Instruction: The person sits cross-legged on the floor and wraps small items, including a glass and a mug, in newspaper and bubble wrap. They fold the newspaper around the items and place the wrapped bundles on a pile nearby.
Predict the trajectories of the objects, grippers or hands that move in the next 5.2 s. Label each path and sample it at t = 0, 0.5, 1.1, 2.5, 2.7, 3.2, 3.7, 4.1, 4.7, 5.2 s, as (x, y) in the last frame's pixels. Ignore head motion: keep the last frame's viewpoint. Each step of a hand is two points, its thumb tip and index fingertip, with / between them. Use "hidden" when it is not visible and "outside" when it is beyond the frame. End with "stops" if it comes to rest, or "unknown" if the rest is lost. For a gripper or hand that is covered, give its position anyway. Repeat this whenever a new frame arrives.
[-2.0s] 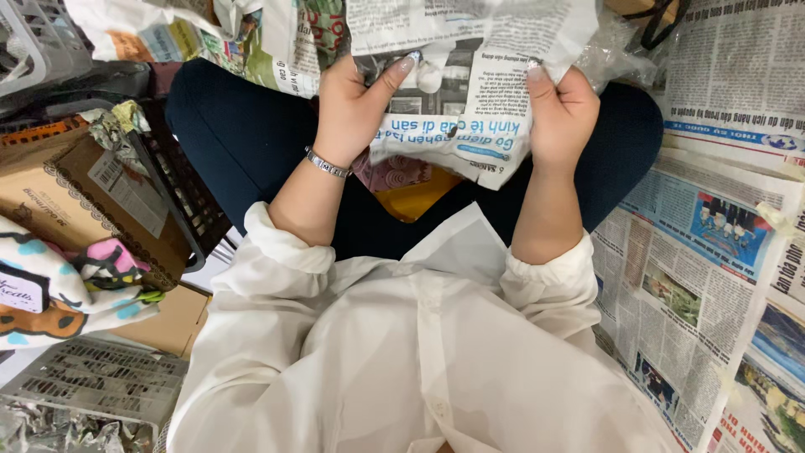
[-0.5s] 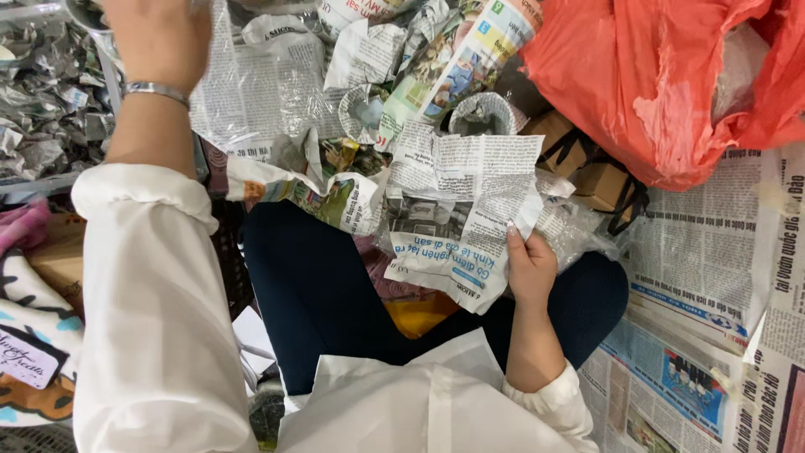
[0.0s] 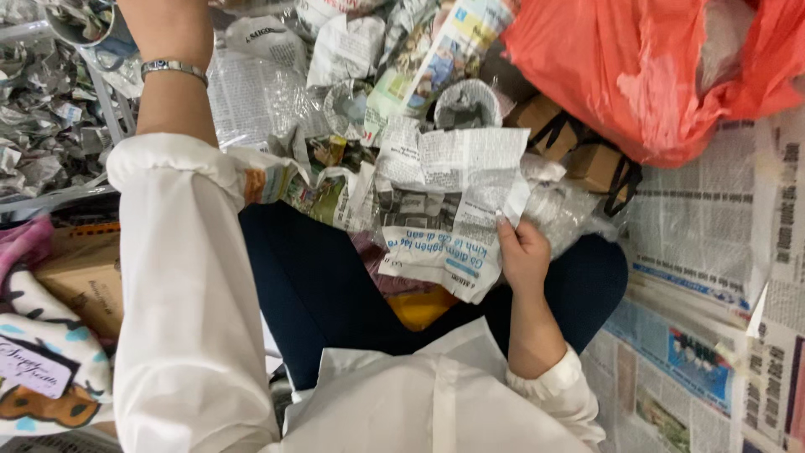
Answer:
newspaper sheet with blue headline: (450, 208) (443, 204) (475, 293) (446, 303) (433, 269) (432, 288) (443, 291) (455, 266) (443, 283) (436, 261)
small orange and white cup: hidden hidden (463, 270) (450, 261) (455, 272) (457, 281) (444, 269) hidden hidden hidden
right hand: (500, 222)/(496, 223) (502, 233)/(498, 229) (495, 292)/(502, 284) (463, 311)/(456, 282) (453, 308)/(455, 280) (455, 289)/(454, 268) (453, 259)/(447, 242) (459, 236)/(454, 225) (451, 320)/(450, 284) (440, 294)/(470, 249)

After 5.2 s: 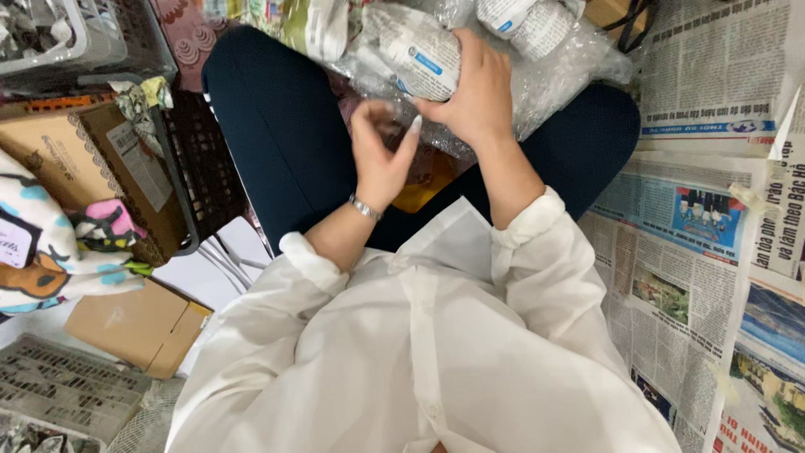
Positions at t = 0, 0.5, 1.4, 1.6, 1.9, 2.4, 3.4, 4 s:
newspaper sheet with blue headline: (415, 55) (406, 112) (418, 116) (420, 120) (431, 123) (422, 123) (420, 107) (422, 120)
left hand: (415, 123)/(381, 97) (431, 175)/(388, 85) (435, 156)/(407, 91) (436, 152)/(404, 87) (433, 158)/(417, 93) (432, 153)/(412, 90) (424, 130)/(413, 84) (439, 152)/(427, 95)
right hand: (420, 102)/(452, 36) (435, 152)/(445, 83) (415, 154)/(430, 145) (422, 154)/(441, 129) (422, 137)/(436, 114) (425, 131)/(441, 122) (401, 132)/(428, 146) (400, 147)/(415, 133)

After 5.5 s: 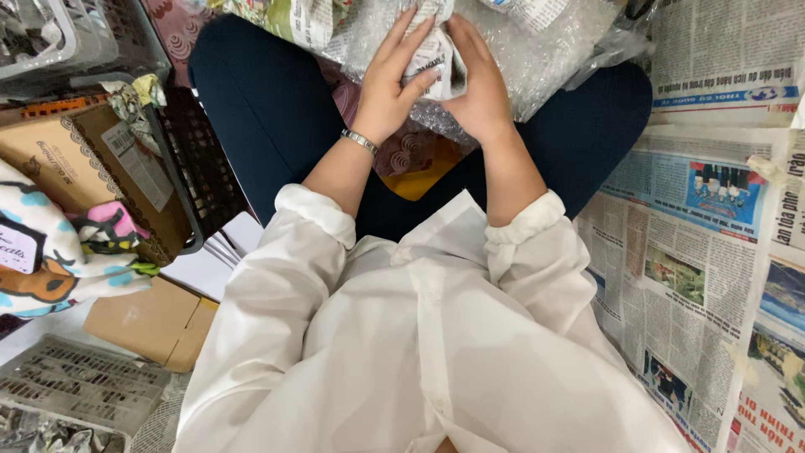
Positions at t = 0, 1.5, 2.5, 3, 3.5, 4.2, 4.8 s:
newspaper sheet with blue headline: (435, 60) (424, 58) (418, 67) (403, 77) (419, 72) (471, 88) (443, 59)
left hand: (435, 73)/(426, 18) (432, 76)/(426, 31) (423, 95)/(401, 36) (414, 117)/(357, 36) (385, 82)/(365, 43) (502, 136)/(451, 20) (467, 86)/(431, 20)
right hand: (427, 92)/(455, 13) (431, 36)/(417, 2) (391, 93)/(386, 14) (400, 110)/(382, 42) (412, 86)/(407, 54) (512, 72)/(475, 35) (529, 45)/(479, 11)

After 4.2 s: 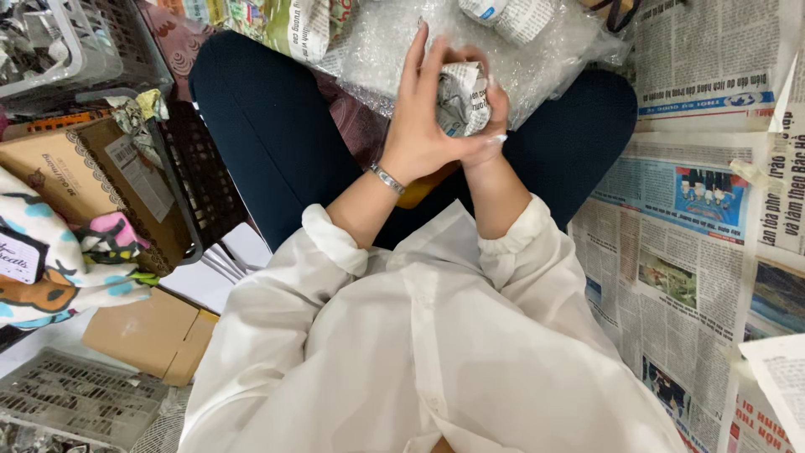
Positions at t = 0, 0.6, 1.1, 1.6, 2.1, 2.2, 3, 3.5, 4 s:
newspaper sheet with blue headline: (462, 98) (434, 70) (446, 21) (437, 33) outside outside (420, 13) stops
left hand: (491, 143)/(439, 34) (457, 96)/(421, 34) (460, 47)/outside (442, 93)/outside (434, 74)/outside (432, 75)/outside (402, 58)/outside (393, 54)/outside (276, 22)/outside
right hand: (499, 82)/(464, 48) (515, 57)/(468, 26) (467, 69)/(475, 38) (452, 55)/(450, 75) (462, 4)/(445, 25) (458, 12)/(447, 31) (498, 332)/(483, 314) (371, 172)/(322, 160) (379, 103)/(371, 70)

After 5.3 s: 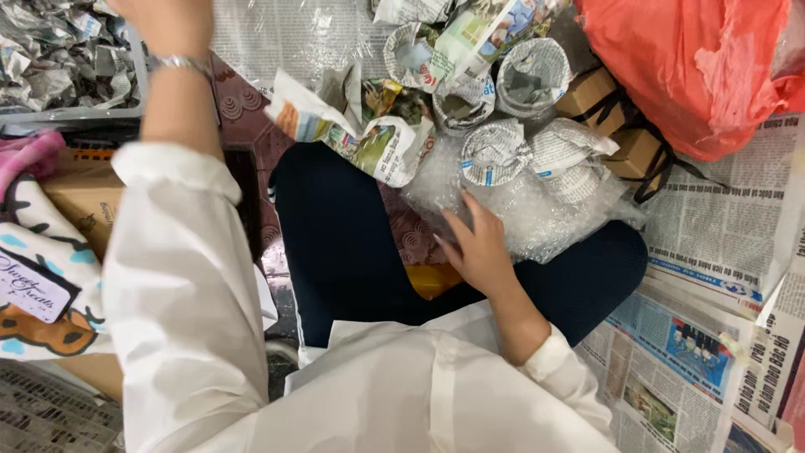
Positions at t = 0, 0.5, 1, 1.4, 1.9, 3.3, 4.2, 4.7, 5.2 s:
blue ceramic mug: hidden hidden (214, 87) (531, 292) (557, 286) (561, 238) (567, 249) stops
colourful crumpled newspaper piece: hidden hidden (178, 81) (515, 286) (544, 290) (456, 244) (492, 273) (484, 256) (478, 275)
black-and-white newspaper wad: hidden hidden (148, 44) (545, 287) (569, 278) (557, 232) (571, 251) (596, 194) hidden
right hand: (440, 240)/(441, 206) (453, 238)/(452, 208) (469, 253)/(480, 219) (529, 312)/(554, 248) (572, 306)/(572, 253) (571, 253)/(606, 238) (578, 273)/(599, 265) (590, 190)/(666, 163) (481, 290)/(502, 247)

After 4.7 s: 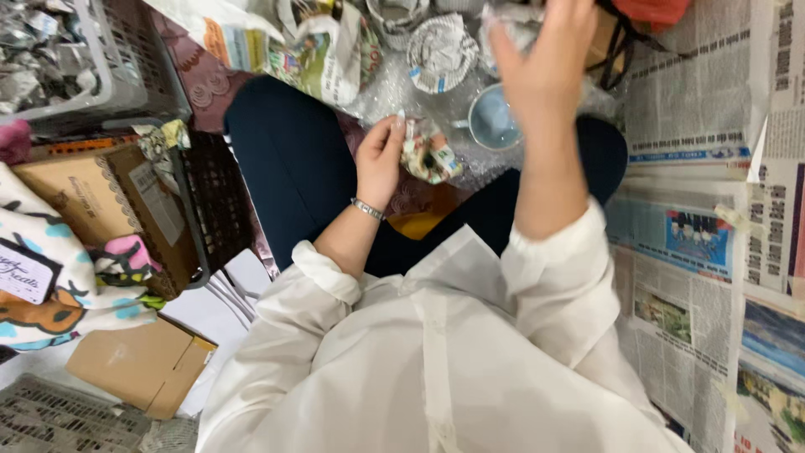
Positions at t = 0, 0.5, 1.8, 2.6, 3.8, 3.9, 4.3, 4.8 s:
colourful crumpled newspaper piece: (429, 151) (422, 165) (435, 169) (445, 201) (439, 181) (430, 180) (403, 165) (422, 163)
left hand: (402, 126)/(411, 121) (403, 138)/(415, 137) (397, 182)/(438, 142) (420, 165)/(435, 166) (374, 178)/(386, 162) (360, 171)/(373, 163) (326, 157)/(352, 133) (362, 187)/(377, 162)
right hand: (496, 32)/outside (432, 186)/(445, 141) (425, 188)/(462, 138) (485, 174)/(479, 187) (524, 167)/(500, 150) (515, 166)/(508, 144) (481, 196)/(471, 161) (441, 231)/(465, 159)

